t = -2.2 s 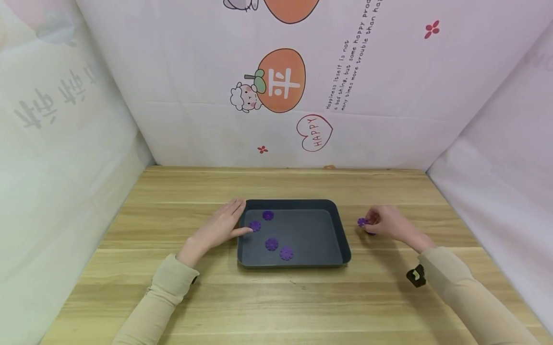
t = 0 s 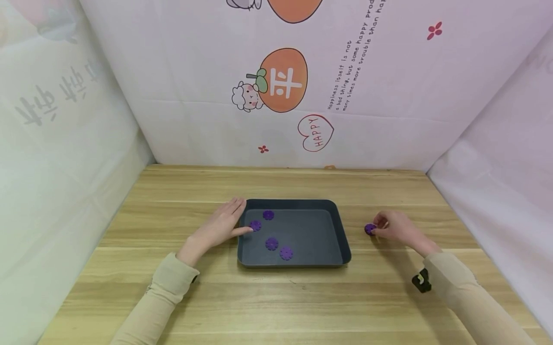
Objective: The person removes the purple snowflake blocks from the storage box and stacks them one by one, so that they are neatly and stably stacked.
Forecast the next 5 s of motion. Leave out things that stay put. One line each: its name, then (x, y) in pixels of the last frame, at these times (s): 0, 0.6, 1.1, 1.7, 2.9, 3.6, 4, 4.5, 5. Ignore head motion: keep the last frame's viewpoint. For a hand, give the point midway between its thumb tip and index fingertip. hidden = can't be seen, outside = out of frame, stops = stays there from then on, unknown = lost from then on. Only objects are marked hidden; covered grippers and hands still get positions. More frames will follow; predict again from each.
right hand: (379, 230) (372, 223) (360, 217) (339, 218) (308, 234) (295, 246) (292, 251) stops

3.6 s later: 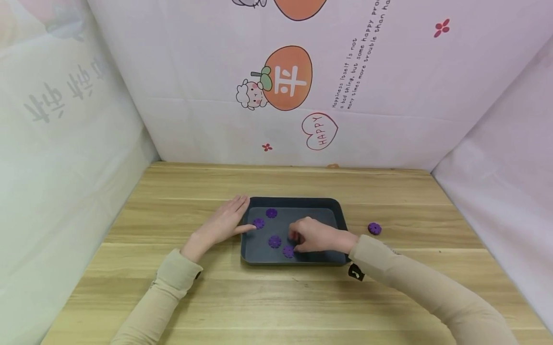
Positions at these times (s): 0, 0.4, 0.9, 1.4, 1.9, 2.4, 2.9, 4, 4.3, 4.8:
purple snowflake block: (289, 251) (289, 251) (289, 251) (289, 252) (290, 251) (296, 245) (307, 234) (336, 224) (344, 221) (354, 220)
right hand: (299, 245) (295, 249) (295, 250) (295, 251) (296, 250) (305, 244) (315, 235) (344, 225) (353, 223) (362, 223)

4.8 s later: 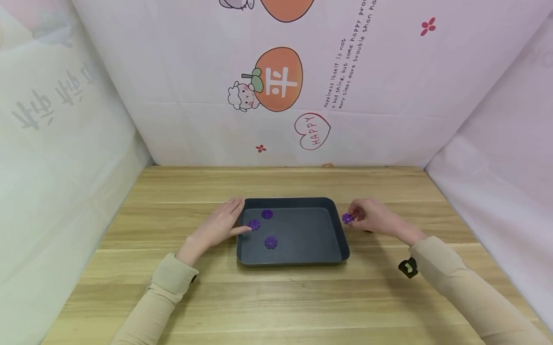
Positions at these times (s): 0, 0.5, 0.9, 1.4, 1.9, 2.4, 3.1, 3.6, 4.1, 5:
purple snowflake block: (347, 218) (357, 218) (362, 218) (365, 221) (368, 224) stops
right hand: (356, 221) (365, 220) (369, 221) (373, 223) (376, 225) (377, 226) (376, 226) (372, 222) (359, 216) (326, 213)

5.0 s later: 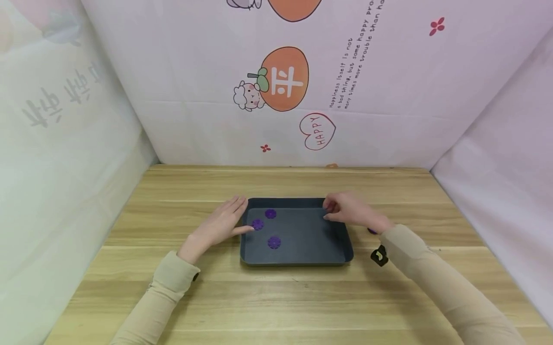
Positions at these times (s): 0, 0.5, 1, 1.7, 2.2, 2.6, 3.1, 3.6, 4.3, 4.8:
purple snowflake block: (274, 242) (274, 242) (274, 242) (274, 242) (274, 242) (274, 242) (274, 242) (274, 241) (275, 240) (287, 233)
right hand: (330, 214) (315, 217) (302, 223) (291, 229) (285, 236) (279, 240) (279, 240) (278, 241) (281, 239) (294, 232)

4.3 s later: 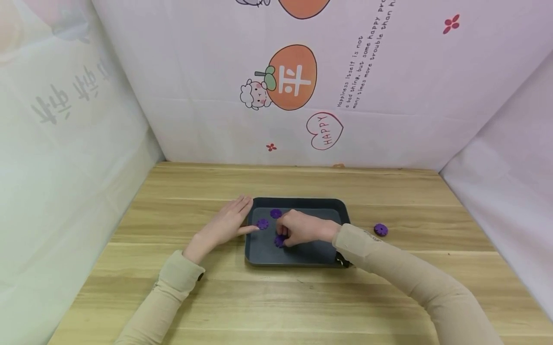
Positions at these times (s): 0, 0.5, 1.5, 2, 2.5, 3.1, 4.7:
purple snowflake block: (280, 241) (293, 234) (323, 225) (340, 220) (354, 220) (368, 220) (380, 227)
right hand: (287, 240) (300, 233) (331, 225) (348, 221) (362, 222) (377, 223) (388, 229)

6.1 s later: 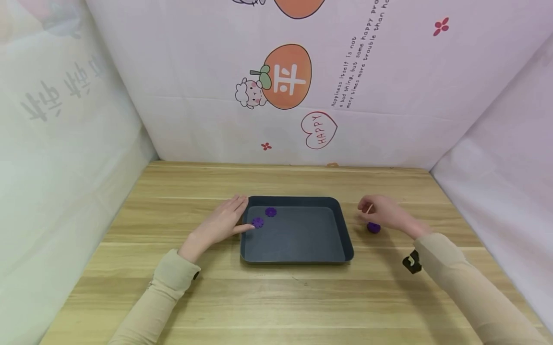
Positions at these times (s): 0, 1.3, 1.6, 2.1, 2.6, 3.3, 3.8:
right hand: (364, 213) (317, 207) (310, 207) (299, 207) (290, 209) (282, 213) (280, 216)

